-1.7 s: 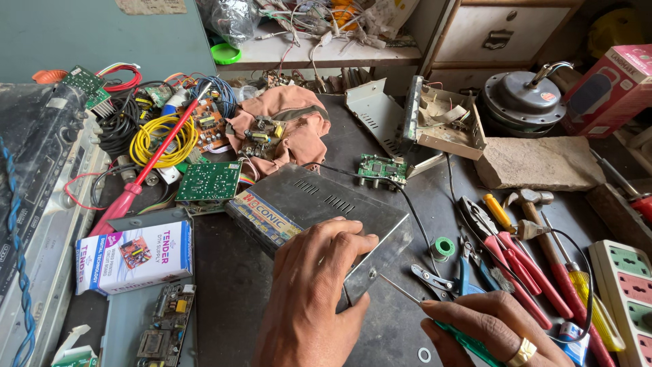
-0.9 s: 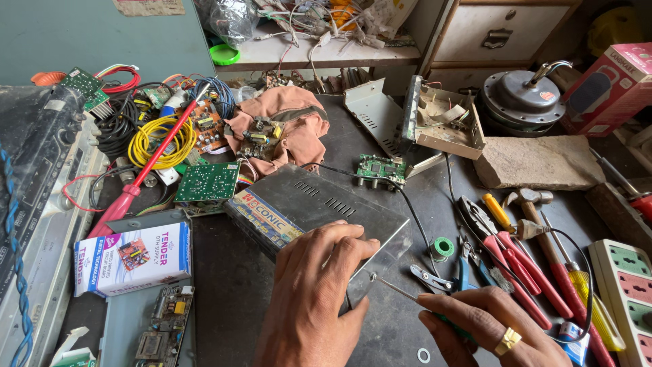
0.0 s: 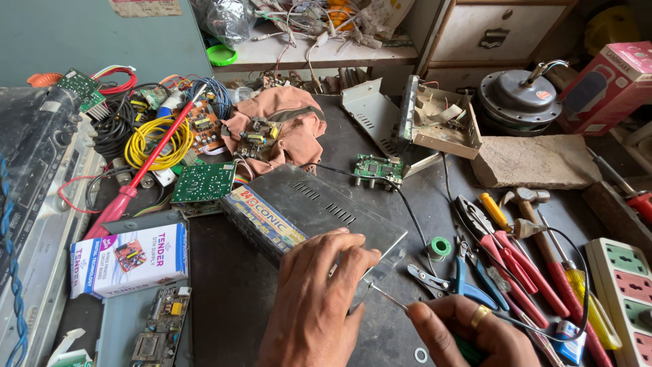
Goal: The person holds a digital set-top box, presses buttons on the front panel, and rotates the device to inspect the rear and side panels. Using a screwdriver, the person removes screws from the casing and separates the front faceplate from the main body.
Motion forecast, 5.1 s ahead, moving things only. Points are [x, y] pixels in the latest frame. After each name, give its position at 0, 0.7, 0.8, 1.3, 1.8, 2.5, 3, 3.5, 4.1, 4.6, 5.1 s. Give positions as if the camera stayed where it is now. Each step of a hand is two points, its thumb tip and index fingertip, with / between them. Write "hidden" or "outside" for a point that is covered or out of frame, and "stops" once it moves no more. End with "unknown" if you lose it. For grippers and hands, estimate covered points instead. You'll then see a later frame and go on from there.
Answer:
grey metal set-top box: [314, 227] [308, 235] [309, 234] [308, 245] [307, 243] [308, 243] [306, 244] [306, 244] [308, 244] [305, 254] [312, 277]
green-handled screwdriver: [443, 332] [402, 342] [403, 346] [398, 348] [400, 339] [398, 341] [397, 342] [395, 341] [393, 338] [422, 326] [488, 243]
left hand: [360, 310]/[375, 253] [355, 324]/[365, 267] [358, 299]/[354, 261] [346, 269]/[307, 212] [347, 267]/[306, 211] [348, 265]/[307, 210] [346, 265]/[306, 209] [345, 266]/[306, 210] [348, 268]/[307, 209] [359, 277]/[291, 210] [345, 324]/[285, 212]
right hand: [422, 315]/[427, 319] [383, 334]/[391, 326] [382, 337]/[390, 326] [384, 327]/[382, 332] [377, 332]/[379, 320] [377, 322]/[372, 324] [376, 314]/[372, 324] [375, 307]/[365, 326] [370, 309]/[373, 333] [381, 319]/[384, 305] [467, 235]/[474, 229]

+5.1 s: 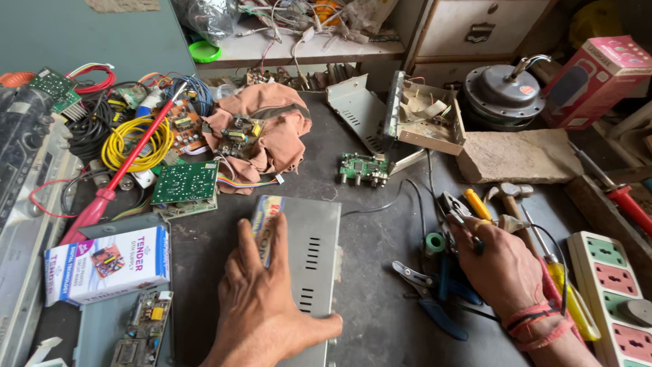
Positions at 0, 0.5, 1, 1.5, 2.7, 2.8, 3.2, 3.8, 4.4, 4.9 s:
grey metal set-top box: [295, 277] [300, 277] [296, 278] [311, 274] [316, 282] [317, 281] [321, 279] [319, 278] [321, 277] [330, 281]
green-handled screwdriver: [473, 239] [465, 230] [476, 231] [416, 275] [434, 267] [441, 259] [441, 258] [447, 254] [494, 217] [448, 248]
left hand: [330, 324]/[268, 212] [331, 337]/[272, 214] [326, 321]/[262, 205] [324, 326]/[322, 237] [303, 318]/[309, 261] [303, 320]/[308, 261] [315, 315]/[310, 261] [313, 316]/[308, 266] [323, 314]/[306, 266] [354, 301]/[339, 238]
right hand: [452, 232]/[460, 225] [448, 227]/[455, 224] [432, 228]/[429, 220] [361, 280]/[355, 276] [380, 268]/[378, 258] [383, 263]/[379, 245] [391, 262]/[383, 229] [393, 246]/[388, 232] [445, 214]/[439, 204] [429, 225]/[424, 224]

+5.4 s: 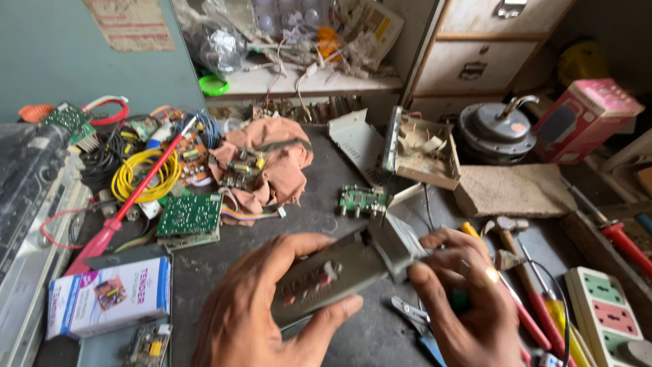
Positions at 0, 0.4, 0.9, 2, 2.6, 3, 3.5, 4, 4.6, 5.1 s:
grey metal set-top box: [331, 277] [346, 300] [321, 298] [328, 288] [341, 293] [339, 288] [347, 288] [363, 294] [369, 298] [373, 301]
green-handled screwdriver: [458, 298] hidden hidden [480, 296] [485, 293] [482, 295] [480, 313] [505, 298] [511, 321] [510, 341]
left hand: [349, 300]/[326, 247] [356, 331]/[344, 246] [312, 337]/[313, 268] [359, 318]/[308, 252] [371, 320]/[333, 267] [371, 312]/[348, 276] [379, 309]/[347, 257] [393, 316]/[357, 258] [397, 321]/[371, 276] [396, 324]/[377, 273]
right hand: [421, 271]/[426, 267] [394, 302]/[412, 301] [386, 312]/[388, 294] [424, 262]/[432, 258] [430, 260]/[439, 263] [419, 262]/[425, 258] [395, 310]/[388, 281] [422, 311]/[417, 288] [421, 303]/[424, 281] [424, 309]/[420, 282]

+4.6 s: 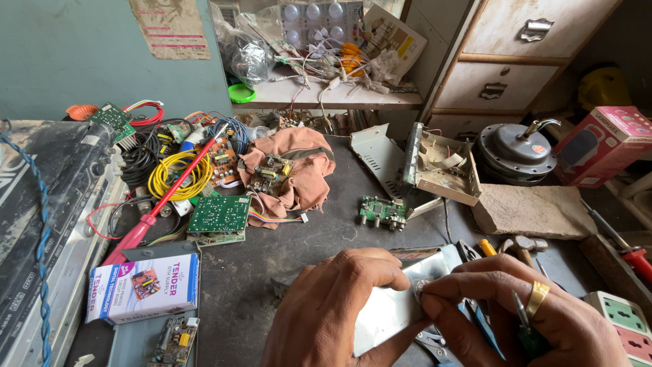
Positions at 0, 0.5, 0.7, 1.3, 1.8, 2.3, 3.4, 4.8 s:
grey metal set-top box: [394, 301] [398, 304] [398, 305] [383, 282] [372, 269] [377, 272] [381, 277] [378, 279]
green-handled screwdriver: [529, 332] [528, 351] [528, 352] [532, 310] [529, 262] [573, 252] [509, 263] [481, 295]
left hand: [420, 325]/[398, 280] [419, 327]/[404, 277] [419, 330]/[406, 282] [406, 302]/[382, 269] [397, 290]/[369, 259] [402, 293]/[373, 258] [407, 300]/[380, 264] [396, 300]/[377, 273]
right hand: [439, 311]/[443, 290] [443, 317]/[440, 291] [444, 315]/[442, 291] [504, 284]/[499, 256] [531, 285]/[515, 251] [545, 248]/[599, 200] [493, 270]/[547, 194] [501, 287]/[536, 244]

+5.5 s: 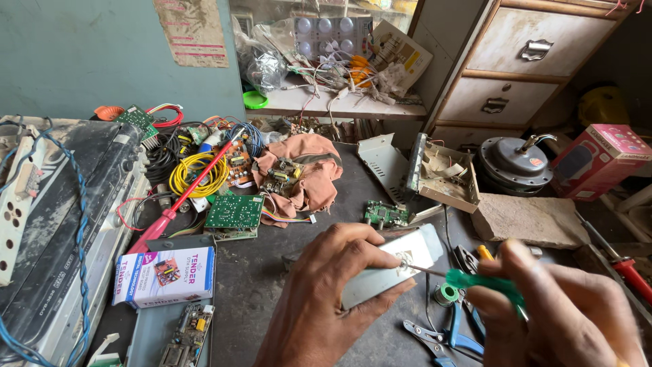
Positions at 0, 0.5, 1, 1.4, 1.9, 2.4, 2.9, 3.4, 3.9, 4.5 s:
grey metal set-top box: [385, 269] [386, 268] [387, 269] [382, 264] [386, 266] [391, 281] [373, 281] [358, 309] stops
green-handled screwdriver: [472, 281] [463, 284] [476, 269] [454, 275] [487, 265] [492, 272] [495, 277] [486, 278] [504, 296] [493, 300]
left hand: [401, 289]/[384, 263] [402, 288]/[386, 262] [404, 289]/[391, 261] [400, 284]/[383, 256] [400, 287]/[387, 255] [416, 319]/[390, 213] [348, 307]/[346, 259] [327, 329]/[335, 295] [325, 333]/[333, 297] [345, 341]/[326, 290]
right hand: [482, 279]/[507, 238] [489, 276]/[512, 233] [484, 273]/[489, 246] [486, 276]/[487, 241] [522, 259]/[526, 222] [436, 302]/[430, 241] [456, 308]/[460, 256] [461, 294]/[448, 262] [477, 302]/[474, 293] [469, 300]/[466, 292]

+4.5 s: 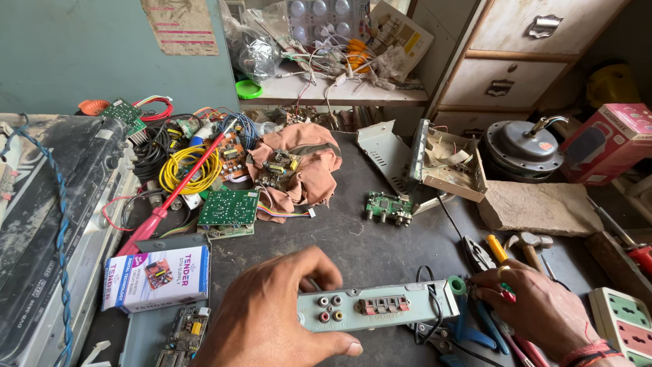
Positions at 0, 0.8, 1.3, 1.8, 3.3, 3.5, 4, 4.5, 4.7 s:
grey metal set-top box: [357, 309] [354, 317] [367, 322] [373, 322] [364, 310] [367, 313] [370, 313] [370, 313] [367, 308]
green-handled screwdriver: [504, 293] [455, 305] [455, 304] [465, 307] [461, 293] [455, 294] [456, 298] [444, 301] [442, 300]
left hand: [349, 346]/[328, 290] [349, 343]/[339, 301] [367, 346]/[360, 306] [368, 345]/[365, 305] [380, 330]/[370, 281] [372, 293]/[373, 279] [372, 293]/[365, 283] [368, 287]/[364, 278] [332, 252]/[330, 247]
right hand: [478, 294]/[475, 285] [407, 316]/[393, 302] [406, 321]/[391, 305] [411, 332]/[404, 314] [405, 299]/[399, 290] [400, 295]/[396, 292] [388, 299]/[384, 285] [392, 292]/[388, 279] [394, 292]/[396, 279]

